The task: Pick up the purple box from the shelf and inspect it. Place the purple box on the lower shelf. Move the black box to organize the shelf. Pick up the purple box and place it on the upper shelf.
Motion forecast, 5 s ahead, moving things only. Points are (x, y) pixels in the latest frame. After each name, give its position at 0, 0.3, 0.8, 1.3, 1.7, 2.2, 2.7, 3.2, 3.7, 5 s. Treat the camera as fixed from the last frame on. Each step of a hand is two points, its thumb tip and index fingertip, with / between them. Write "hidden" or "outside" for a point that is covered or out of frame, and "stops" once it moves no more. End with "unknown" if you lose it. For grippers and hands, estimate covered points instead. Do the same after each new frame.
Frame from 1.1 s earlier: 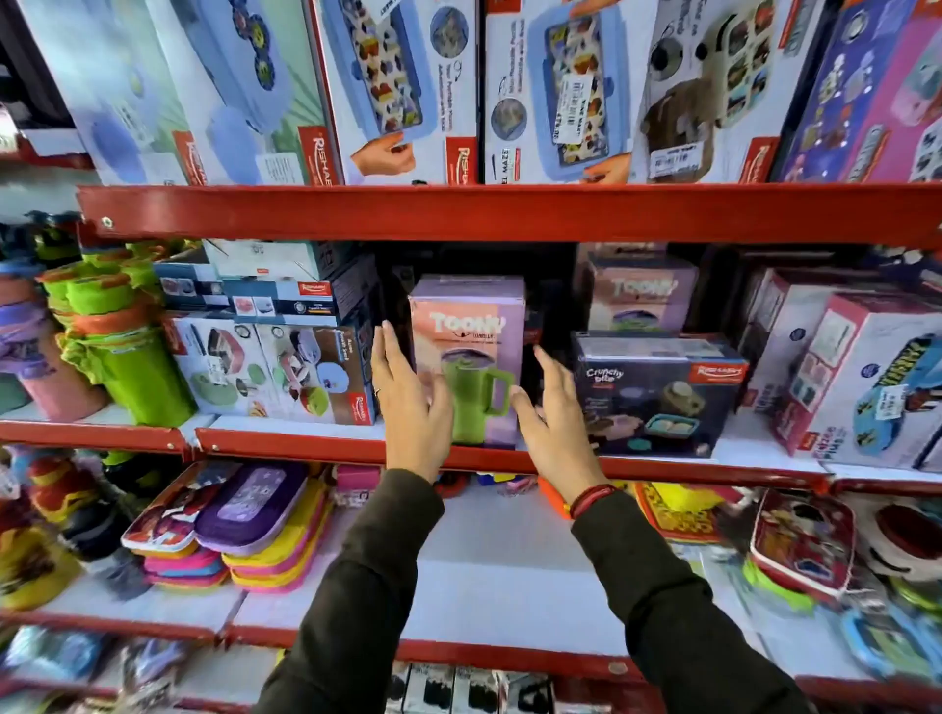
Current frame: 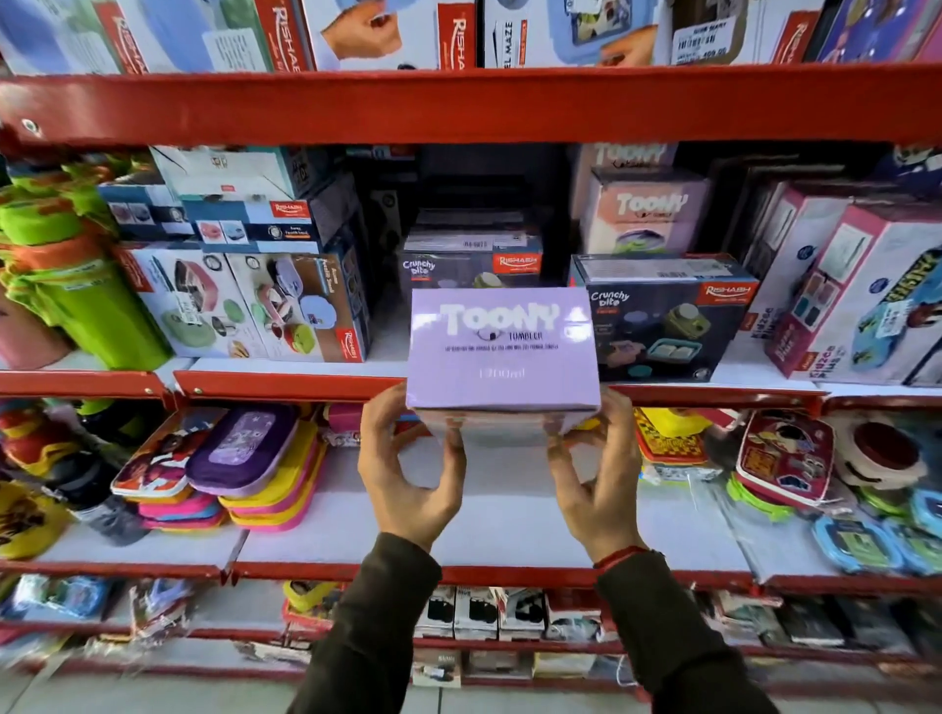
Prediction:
purple Toony tumbler box: (502, 365) (513, 397) (522, 453) (528, 471) (532, 478) (545, 489) (545, 489) (545, 489) (545, 489) (555, 483)
black Crunchy Bite lunchbox carton: (659, 319) (659, 319) (659, 319) (659, 319) (659, 319) (659, 319) (658, 318) (549, 294) (467, 316) (465, 318)
left hand: (447, 425)/(406, 386) (456, 456)/(419, 412) (489, 496)/(468, 456) (488, 496)/(484, 467) (491, 505)/(481, 478) (477, 502)/(478, 461) (593, 327)/(570, 286) (472, 317)/(450, 264) (398, 332)/(379, 284) (521, 508)/(502, 468)
right hand: (550, 427)/(584, 382) (559, 464)/(593, 420) (554, 506)/(567, 470) (563, 506)/(570, 482) (568, 514)/(573, 493) (612, 507)/(599, 470) (723, 349)/(736, 318) (602, 332)/(630, 300) (528, 350)/(543, 317) (571, 542)/(599, 498)

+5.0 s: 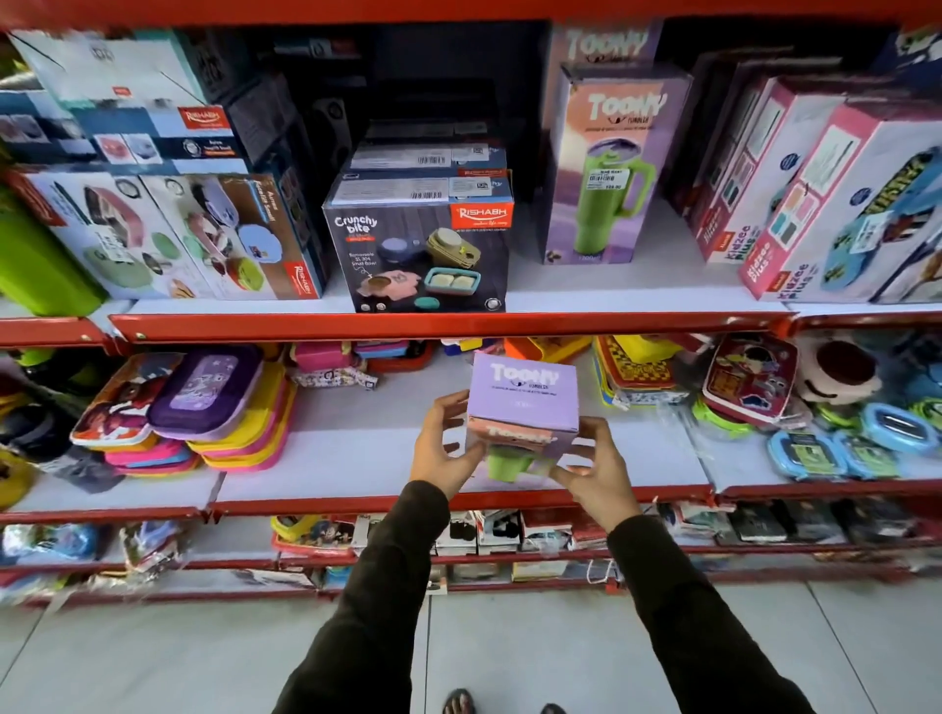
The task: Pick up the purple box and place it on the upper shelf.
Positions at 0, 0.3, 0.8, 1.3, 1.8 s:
purple Toony tumbler box: (521, 414) (561, 367) (685, 147) (644, 200) (640, 201)
left hand: (489, 439)/(469, 401) (514, 396)/(489, 339) (592, 192)/(554, 102) (585, 218)/(559, 156) (583, 208)/(559, 156)
right hand: (539, 468)/(566, 426) (593, 419)/(621, 371) (700, 228)/(737, 166) (670, 240)/(694, 193) (672, 226)/(696, 184)

